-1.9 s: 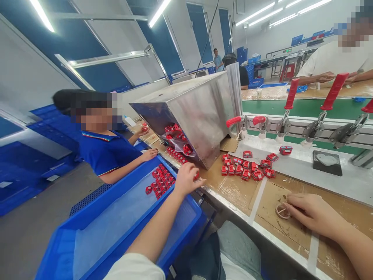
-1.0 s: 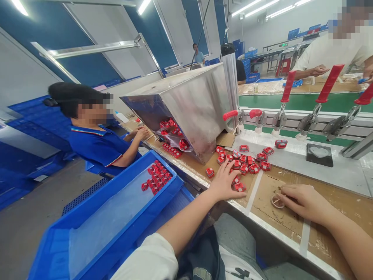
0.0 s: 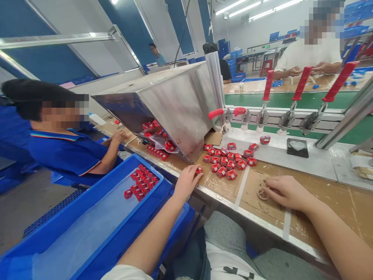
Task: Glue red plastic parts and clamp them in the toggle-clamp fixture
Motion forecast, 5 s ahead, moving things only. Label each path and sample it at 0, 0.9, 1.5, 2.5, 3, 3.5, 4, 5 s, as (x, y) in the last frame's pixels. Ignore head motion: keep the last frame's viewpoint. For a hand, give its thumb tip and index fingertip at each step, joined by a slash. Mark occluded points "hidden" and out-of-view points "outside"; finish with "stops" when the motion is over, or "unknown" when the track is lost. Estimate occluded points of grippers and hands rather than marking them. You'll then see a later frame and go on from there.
thin wooden glue stick: (263, 192) (262, 191) (281, 162) (281, 165) (263, 193) (278, 173) (278, 167) (281, 167)
red plastic shell: (199, 171) (265, 154) (272, 166) stops
left hand: (200, 173)/(200, 166) (276, 162)/(271, 156) (276, 173)/(279, 163) (275, 173)/(278, 162) (272, 174)/(280, 163) stops
right hand: (264, 189)/(272, 196) (263, 189)/(277, 196) (286, 157)/(296, 171) (286, 161)/(297, 172) (264, 188)/(279, 194) (281, 165)/(293, 178) (282, 162)/(292, 174) (285, 163)/(297, 173)

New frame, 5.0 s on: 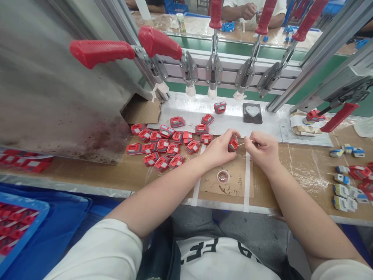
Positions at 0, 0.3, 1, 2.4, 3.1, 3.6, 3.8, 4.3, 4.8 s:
thin wooden glue stick: (241, 144) (242, 142) (242, 142) (225, 177) stops
small blue and white insert: (336, 152) (336, 152) (336, 152) (336, 152) (338, 151) (308, 146) (271, 140) (249, 135) (239, 140)
left hand: (232, 153)/(240, 138) (235, 154)/(239, 137) (236, 155)/(241, 138) (237, 150)/(237, 133) (239, 145)/(237, 129) (243, 147)/(238, 126) (244, 152)/(238, 125) (239, 146)/(241, 122) (231, 141)/(241, 121)
right hand: (246, 139)/(258, 150) (246, 138)/(257, 150) (247, 138)/(257, 151) (223, 177)/(241, 181) (334, 154)/(333, 150) (304, 151)/(302, 142) (276, 146)/(267, 135) (250, 140)/(250, 133) (235, 142)/(241, 140)

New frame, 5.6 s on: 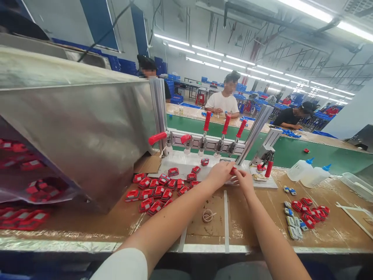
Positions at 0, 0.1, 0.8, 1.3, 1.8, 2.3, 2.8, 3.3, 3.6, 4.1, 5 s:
thin wooden glue stick: (210, 215) (210, 215) (210, 215) (210, 215) (210, 215) (210, 215) (211, 215) (210, 214) (224, 186) (222, 183) (222, 183)
red plastic shell: (233, 170) (233, 167) (227, 161) stops
red plastic shell: (205, 162) (205, 162) (205, 162) (205, 162) (205, 162) (205, 162) (209, 172) (215, 183) (217, 187) stops
red toggle clamp lever: (241, 129) (241, 129) (241, 129) (247, 152) (236, 161) (232, 158) (231, 162) stops
left hand: (232, 174)/(235, 166) (234, 172)/(234, 166) (227, 164)/(225, 159) (228, 163)/(227, 158) (229, 163)/(227, 158) (227, 165)/(226, 161) (206, 167)/(209, 165) (219, 190)/(220, 177) (221, 195)/(221, 180) stops
right hand: (233, 170)/(232, 174) (236, 166)/(233, 172) (241, 144)/(238, 150) (257, 141)/(242, 154) (242, 149)/(239, 149) (228, 155)/(238, 147) (214, 215)/(225, 213) (211, 211)/(221, 215) (228, 180)/(236, 189) stops

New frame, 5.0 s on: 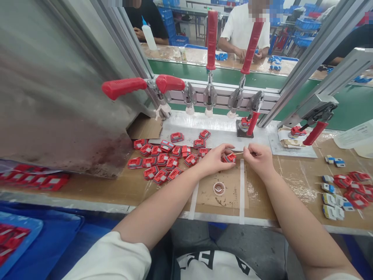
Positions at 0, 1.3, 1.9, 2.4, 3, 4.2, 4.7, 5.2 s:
thin wooden glue stick: (238, 152) (233, 172) (236, 157) (238, 157) (239, 156) (221, 186) stops
red plastic shell: (229, 157) (229, 156) (229, 156) (228, 155) (229, 156) (229, 147) (228, 149) (227, 149)
small blue and white insert: (328, 179) (328, 179) (328, 179) (328, 179) (328, 179) (321, 171) (251, 155) (243, 149)
left hand: (234, 165)/(235, 149) (234, 166)/(236, 150) (234, 166)/(236, 150) (233, 165)/(235, 149) (232, 164)/(235, 148) (236, 155)/(235, 143) (236, 156)/(234, 143) (233, 155)/(236, 141)
right hand: (245, 149)/(255, 159) (236, 163)/(250, 172) (240, 150)/(253, 160) (243, 150)/(254, 159) (246, 149)/(257, 160) (315, 172)/(313, 169) (256, 147)/(249, 148) (248, 149)/(241, 144)

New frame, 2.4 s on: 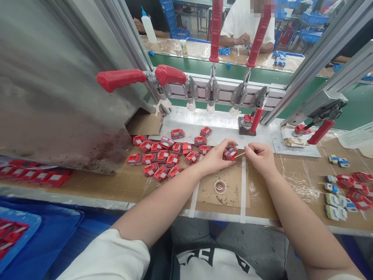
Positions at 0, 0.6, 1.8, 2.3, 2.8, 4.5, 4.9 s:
thin wooden glue stick: (240, 155) (241, 154) (222, 184) stops
red plastic shell: (230, 153) (230, 154) (232, 145) (230, 147) (228, 147) (291, 165) (307, 165)
small blue and white insert: (331, 179) (331, 179) (327, 171) (254, 155) (245, 149) (322, 178) hidden
left hand: (235, 163)/(237, 147) (234, 162)/(237, 146) (239, 153)/(237, 140) (239, 154)/(236, 141) (236, 153)/(239, 139) (287, 139)/(296, 168) (315, 184)/(299, 153)
right hand: (245, 148)/(257, 157) (249, 147)/(260, 159) (319, 171)/(316, 168) (260, 146)/(252, 146) (252, 147)/(244, 142) (286, 172)/(288, 148) (310, 160)/(287, 163)

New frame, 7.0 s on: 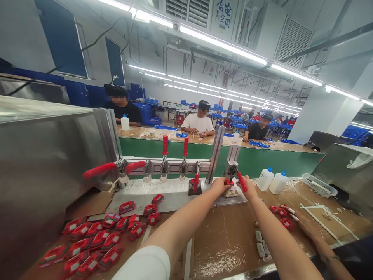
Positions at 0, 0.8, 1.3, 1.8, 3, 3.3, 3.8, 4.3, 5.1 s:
thin wooden glue stick: hidden hidden hidden (167, 257) (167, 257) (169, 256) (184, 225) (185, 215) (185, 214)
red plastic shell: (157, 199) (157, 199) (157, 199) (157, 199) (182, 219) stops
red shell with blue insert: (230, 184) (230, 184) (230, 184) hidden (206, 199) stops
red toggle clamp lever: (242, 182) (242, 178) (238, 183) (235, 181) (233, 183) stops
left hand: (231, 187)/(228, 182) (232, 186)/(230, 181) (231, 186)/(229, 181) (219, 186)/(219, 183) (185, 221)/(188, 215) (186, 221)/(189, 213) (184, 225)/(189, 214) stops
right hand: (237, 183)/(239, 181) (243, 177)/(243, 188) (238, 186)/(239, 195) (233, 189)/(235, 194) (199, 201)/(201, 201) (169, 255)/(181, 254) (186, 219)/(195, 228) (188, 211)/(194, 220) (188, 210)/(195, 219)

